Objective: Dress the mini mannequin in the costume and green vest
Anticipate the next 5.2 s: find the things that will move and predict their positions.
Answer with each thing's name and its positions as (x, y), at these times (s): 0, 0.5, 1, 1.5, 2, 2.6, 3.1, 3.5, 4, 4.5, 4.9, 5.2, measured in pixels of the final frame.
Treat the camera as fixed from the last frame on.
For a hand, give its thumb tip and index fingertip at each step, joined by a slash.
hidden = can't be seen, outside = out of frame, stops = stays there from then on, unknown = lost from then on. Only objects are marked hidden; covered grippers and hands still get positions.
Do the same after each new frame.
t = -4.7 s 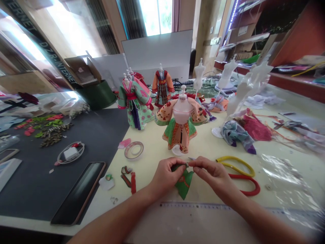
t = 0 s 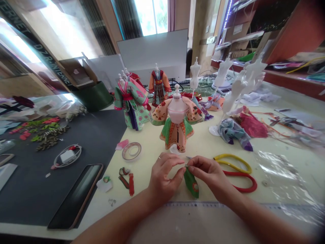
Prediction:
small green vest with orange trim: (191, 183) (194, 184) (197, 186) (198, 188) (200, 188) (202, 181) (198, 182) (198, 183) (197, 184) stops
left hand: (183, 167)/(185, 164) (184, 167)/(188, 168) (184, 169)/(188, 171) (184, 171)/(189, 172) (184, 175)/(190, 175) (179, 172)/(185, 173) (185, 171)/(186, 173) (184, 171)/(186, 174) (184, 171)/(186, 172) (185, 170)/(186, 172) (185, 170)/(185, 173) (186, 170)/(188, 172)
right hand: (188, 167)/(189, 170) (187, 167)/(189, 172) (189, 168)/(190, 172) (189, 169)/(191, 173) (189, 170)/(190, 174) (193, 164)/(193, 167) (191, 167)/(193, 173) (192, 169)/(192, 175) (192, 170)/(190, 175) (191, 171)/(190, 176) (191, 173)/(192, 175) (191, 172)/(193, 177)

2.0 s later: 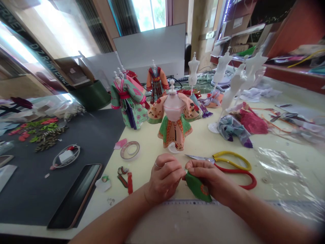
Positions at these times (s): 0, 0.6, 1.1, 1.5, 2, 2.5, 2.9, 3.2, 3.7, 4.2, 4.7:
small green vest with orange trim: (198, 187) (200, 179) (196, 180) (195, 181) (195, 182) (194, 184) (191, 184) (193, 183) (192, 182) (188, 181) (191, 183)
left hand: (181, 173)/(188, 173) (176, 171)/(182, 172) (183, 170)/(184, 171) (182, 170)/(184, 172) (182, 169)/(184, 171) (182, 169)/(184, 170) (183, 168)/(183, 172) (184, 169)/(185, 170) (185, 170)/(186, 169) (183, 167)/(182, 170) (183, 167)/(181, 170)
right hand: (187, 168)/(188, 172) (191, 163)/(191, 165) (189, 166)/(191, 172) (190, 168)/(190, 173) (190, 169)/(188, 173) (189, 169)/(188, 175) (188, 171)/(189, 174) (189, 171)/(191, 175) (187, 169)/(190, 172) (185, 170)/(185, 170) (186, 175)/(187, 176)

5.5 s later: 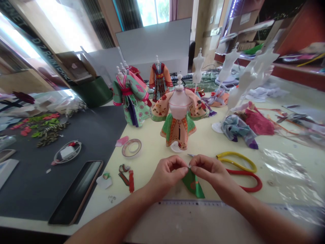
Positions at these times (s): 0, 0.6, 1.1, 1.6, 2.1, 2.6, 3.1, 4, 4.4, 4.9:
small green vest with orange trim: (193, 183) (191, 183) (188, 184) (185, 182) (186, 183) (187, 184) (186, 185) (188, 181) (190, 184) (192, 183)
left hand: (189, 169)/(187, 171) (184, 168)/(185, 169) (185, 171)/(188, 174) (189, 174)/(192, 170) (188, 173)/(190, 175) (186, 167)/(186, 171) (187, 165)/(185, 168) (186, 161)/(184, 158) (186, 166)/(186, 168) (188, 162)/(184, 166)
right hand: (190, 166)/(193, 172) (191, 169)/(192, 172) (195, 172)/(196, 175) (195, 171)/(194, 173) (194, 175)/(194, 177) (192, 166)/(194, 173) (189, 165)/(191, 170) (190, 163)/(191, 169) (189, 167)/(190, 172) (188, 166)/(188, 170)

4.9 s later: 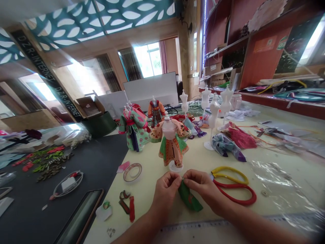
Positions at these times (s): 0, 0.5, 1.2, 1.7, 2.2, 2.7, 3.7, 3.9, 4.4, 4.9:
small green vest with orange trim: (189, 197) (190, 196) (191, 195) (191, 195) (191, 195) (191, 196) (192, 189) (191, 189) (190, 192) (182, 189)
left hand: (183, 176)/(181, 181) (179, 180)/(182, 181) (179, 179)/(182, 181) (178, 180)/(182, 182) (179, 178)/(181, 183) (181, 178)/(180, 184) (171, 174)/(172, 176) (169, 173)/(175, 177) (182, 178)/(182, 170) (178, 176)/(174, 178)
right hand: (183, 179)/(185, 185) (183, 178)/(184, 184) (183, 181)/(184, 186) (183, 181)/(184, 187) (184, 181)/(184, 186) (183, 181)/(184, 186) (188, 173)/(189, 178) (188, 174)/(189, 179) (186, 176)/(186, 180) (183, 187)/(182, 181)

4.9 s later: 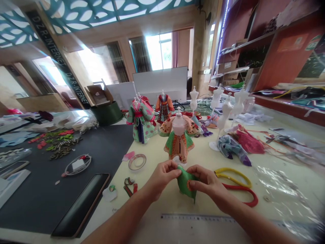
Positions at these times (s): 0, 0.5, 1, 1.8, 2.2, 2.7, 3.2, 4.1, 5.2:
small green vest with orange trim: (186, 183) (189, 177) (197, 186) (188, 181) (186, 177) (193, 181) (180, 179) (186, 185) (185, 177)
left hand: (184, 171)/(179, 172) (180, 168)/(176, 168) (189, 178)/(186, 163) (188, 174)/(189, 175) (185, 168)/(185, 170) (194, 191)/(189, 185) (185, 176)/(182, 164) (187, 183)/(185, 182) (178, 163)/(180, 173)
right hand: (188, 181)/(187, 176) (193, 168)/(193, 172) (190, 171)/(192, 179) (188, 177)/(189, 180) (194, 169)/(195, 171) (195, 168)/(197, 171) (193, 178)/(189, 175) (189, 175)/(191, 176) (192, 168)/(195, 171)

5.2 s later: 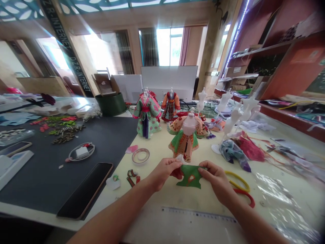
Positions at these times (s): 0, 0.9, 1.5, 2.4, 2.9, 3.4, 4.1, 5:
small green vest with orange trim: (190, 176) (196, 185) (193, 182) (192, 182) (191, 187) (195, 188) (192, 180) (194, 182)
left hand: (184, 162)/(185, 171) (193, 174)/(191, 176) (184, 160)/(191, 174) (188, 170)/(189, 170) (188, 175)/(188, 172) (186, 182)/(188, 181) (182, 157)/(187, 176) (187, 175)/(187, 175)
right hand: (198, 168)/(199, 171) (199, 174)/(199, 176) (197, 167)/(197, 171) (197, 168)/(197, 173) (193, 177)/(193, 172) (196, 176)/(194, 170) stops

